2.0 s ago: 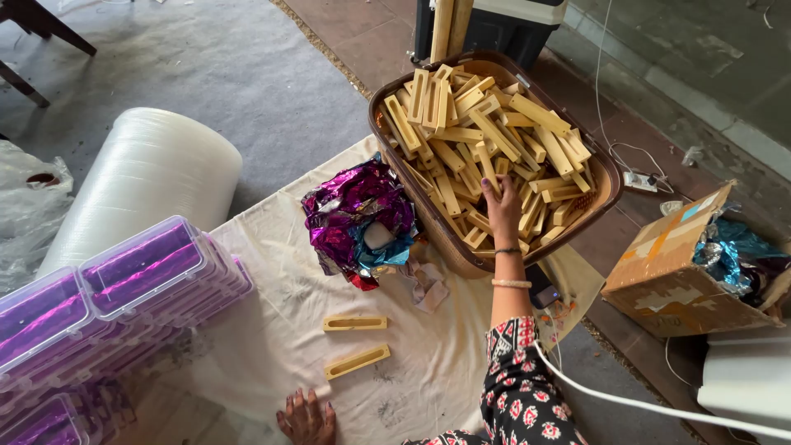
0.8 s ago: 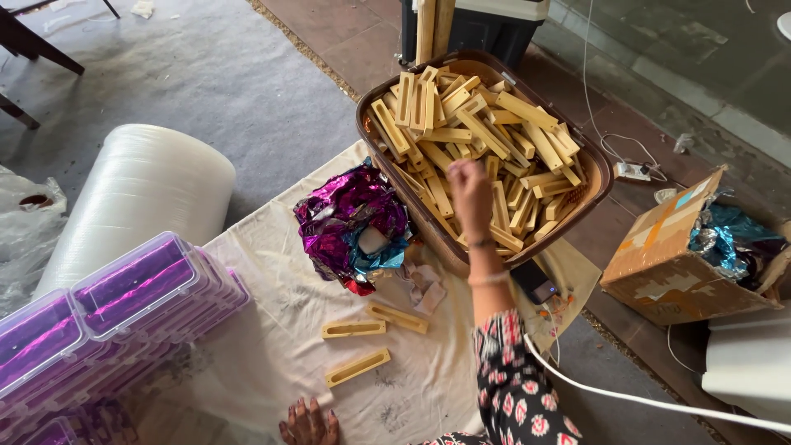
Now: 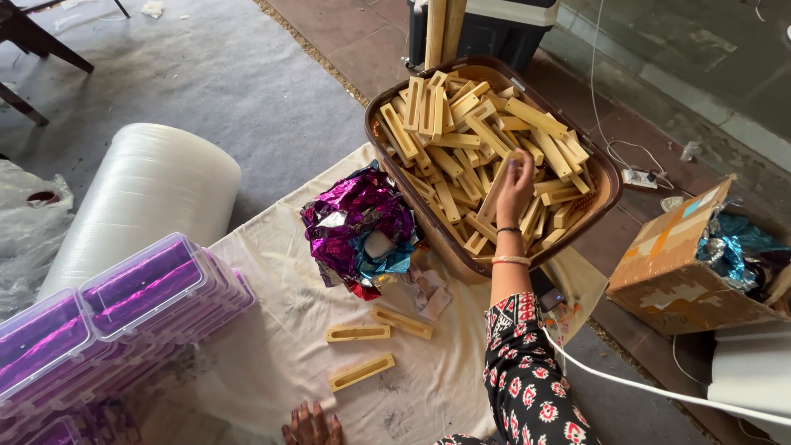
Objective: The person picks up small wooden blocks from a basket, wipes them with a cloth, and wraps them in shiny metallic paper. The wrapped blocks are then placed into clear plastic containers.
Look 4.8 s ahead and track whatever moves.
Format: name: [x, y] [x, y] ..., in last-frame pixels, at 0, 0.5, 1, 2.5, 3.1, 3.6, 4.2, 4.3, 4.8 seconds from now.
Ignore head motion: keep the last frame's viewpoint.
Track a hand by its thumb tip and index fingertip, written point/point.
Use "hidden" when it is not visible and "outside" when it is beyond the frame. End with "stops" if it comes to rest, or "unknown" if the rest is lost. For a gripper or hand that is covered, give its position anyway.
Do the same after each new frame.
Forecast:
slotted wooden block: [497, 189] [450, 157] [463, 138] [465, 155] stops
slotted wooden block: hidden hidden hidden [485, 238] [429, 197] [430, 187] [415, 177] stops
right hand: [515, 159]/[519, 149] [463, 123]/[461, 122] [480, 128]/[487, 111] [472, 241]/[479, 222] [438, 191]/[435, 186] [436, 200]/[438, 193] [501, 191]/[510, 174] [495, 196]/[507, 172] [477, 193]/[491, 176]

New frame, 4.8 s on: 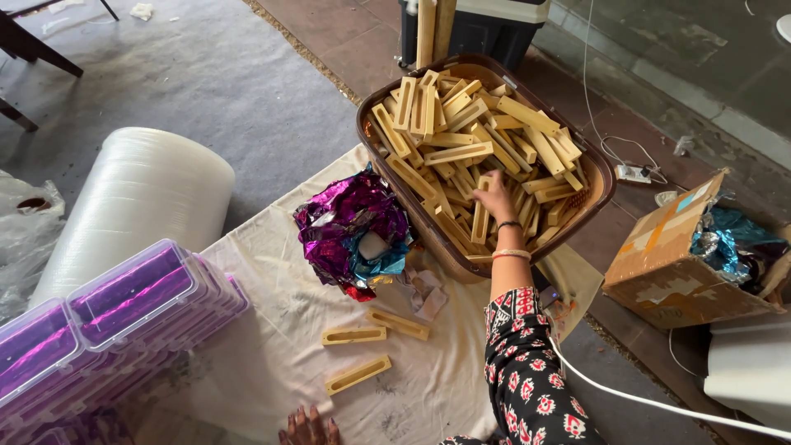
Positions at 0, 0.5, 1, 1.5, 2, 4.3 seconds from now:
slotted wooden block: [481, 210] [433, 194] stops
right hand: [472, 192]/[486, 174] [454, 164]/[455, 153] [511, 197]/[542, 170] [507, 202]/[540, 175] [476, 211]/[488, 188] [525, 179]/[529, 180]

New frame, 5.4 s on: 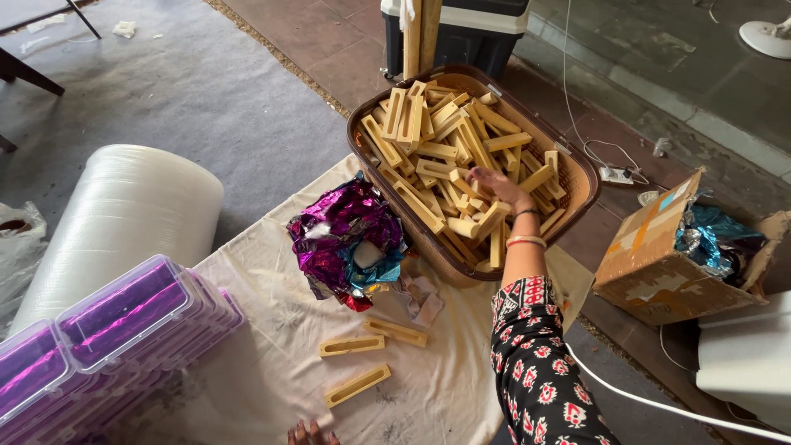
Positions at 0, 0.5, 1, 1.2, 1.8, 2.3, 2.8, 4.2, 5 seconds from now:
slotted wooden block: [357, 384] [357, 384] [357, 384] [357, 384] [357, 384] [357, 384] [357, 384] [357, 384] [345, 395]
slotted wooden block: [397, 331] [397, 331] [397, 331] [397, 331] [382, 323] [388, 336] stops
slotted wooden block: hidden hidden hidden hidden hidden hidden [475, 235] [358, 328] [358, 328]
small pale wiping cloth: [421, 300] [421, 300] [421, 300] [421, 300] [421, 300] [421, 300] [421, 300] [419, 285] [412, 282]
right hand: [475, 168]/[465, 180] [464, 163]/[461, 170] [475, 132]/[471, 140] [483, 150]/[474, 160] [395, 322]/[398, 319] [419, 254]/[419, 251] [481, 224]/[488, 211] [428, 295]/[430, 289] [411, 288]/[403, 277]

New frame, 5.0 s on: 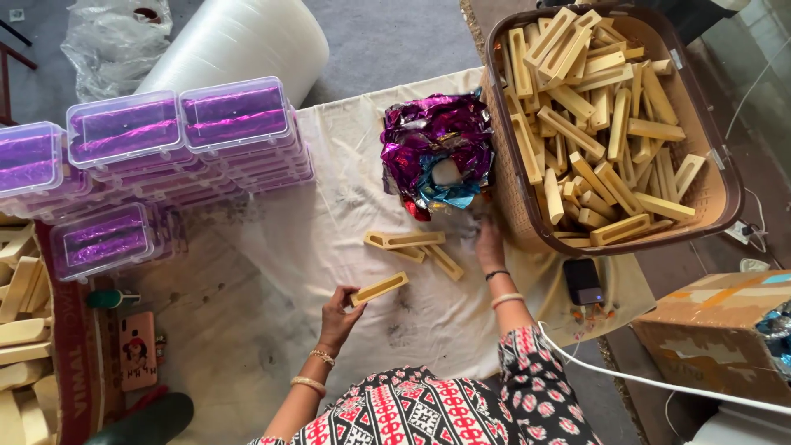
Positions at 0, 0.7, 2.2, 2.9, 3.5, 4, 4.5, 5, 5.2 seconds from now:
slotted wooden block: [378, 289] [388, 286] [380, 299] [379, 293] [347, 280] [332, 264] stops
slotted wooden block: [414, 239] [414, 239] [414, 239] [414, 239] [414, 239] [414, 239] [420, 246] [403, 275] [399, 280]
small pale wiping cloth: [476, 225] [413, 277] [424, 258] [407, 278] [416, 277] [432, 298] [451, 298] [462, 257] [455, 249]
left hand: [365, 302]/[356, 289] [379, 293]/[373, 280] [365, 304]/[360, 289] [364, 302]/[359, 286] [328, 290]/[324, 287] [331, 267]/[326, 254] [398, 256]/[402, 241] [385, 281]/[384, 278] [382, 285]/[381, 277]
right hand: [472, 230]/[470, 216] [413, 288]/[410, 273] [424, 268]/[418, 260] [403, 278]/[406, 287] [421, 287]/[411, 276] [438, 311]/[429, 300] [462, 309]/[455, 297] [464, 269]/[464, 258] [450, 270]/[450, 251]

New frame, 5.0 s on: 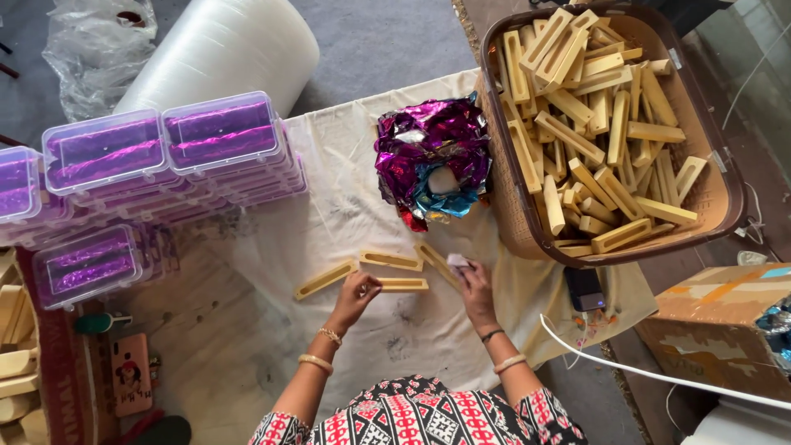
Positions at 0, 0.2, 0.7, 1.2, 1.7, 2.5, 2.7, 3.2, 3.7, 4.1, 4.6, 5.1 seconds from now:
slotted wooden block: [326, 279] [326, 279] [326, 279] [326, 279] [326, 279] [326, 279] [326, 279] [326, 279] [326, 279] [330, 282] [332, 283] [316, 265]
slotted wooden block: [438, 263] [438, 259] [411, 296] [401, 321] [384, 290] [384, 315] [390, 319] [391, 324] [332, 279] [331, 278] [333, 278] [317, 261]
small pale wiping cloth: [457, 262] [449, 254] [422, 291] [407, 311] [407, 275] [381, 298] [381, 307] [423, 294] [459, 283] stops
left hand: [380, 289]/[379, 286] [377, 294]/[376, 286] [396, 284]/[395, 265] [384, 311]/[382, 288] [356, 288]/[371, 289] [377, 298]/[384, 304] [376, 305]/[375, 310] [382, 335]/[383, 318] [326, 302]/[320, 284] [323, 292]/[318, 276] [324, 292]/[324, 273] [310, 277]/[307, 256]
right hand: [460, 274]/[460, 263] [445, 275]/[445, 256] [419, 311]/[419, 297] [411, 335]/[410, 314] [413, 281]/[413, 279] [378, 299]/[381, 298] [388, 307]/[390, 305] [398, 304]/[407, 314] [457, 283]/[459, 284] stops

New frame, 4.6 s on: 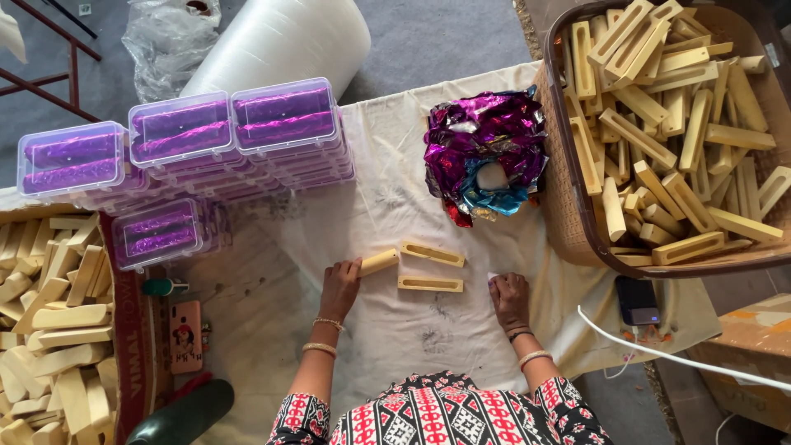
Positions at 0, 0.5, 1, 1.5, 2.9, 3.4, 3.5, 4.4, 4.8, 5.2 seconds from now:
slotted wooden block: [368, 268] [354, 249] stops
slotted wooden block: [433, 253] [433, 253] [438, 252] [446, 260] [468, 234] [457, 236] stops
slotted wooden block: [370, 263] [355, 245] stops
slotted wooden block: [613, 209] [613, 209] [613, 209] [613, 209] [613, 209] [618, 199] [615, 201] [435, 282] [421, 286] [419, 291]
small pale wiping cloth: [493, 278] [494, 277] [498, 280] [438, 270] [506, 276] [509, 279] [510, 279] [484, 263] [413, 279] [438, 290]
left hand: [359, 276]/[360, 258] [346, 261]/[345, 240] [406, 254]/[418, 234] [431, 275]/[427, 260] [452, 237]/[453, 224] [609, 229]/[641, 221] [607, 229]/[634, 221] [415, 295]/[415, 289] [407, 290]/[404, 281] [401, 295]/[395, 277]
right hand: [489, 282]/[493, 280] [490, 280]/[494, 279] [493, 284]/[500, 265] [442, 279]/[446, 265] [507, 278]/[512, 269] [511, 278]/[515, 271] [511, 279]/[515, 271] [485, 271]/[486, 265] [412, 295]/[413, 286] [438, 301]/[436, 291]

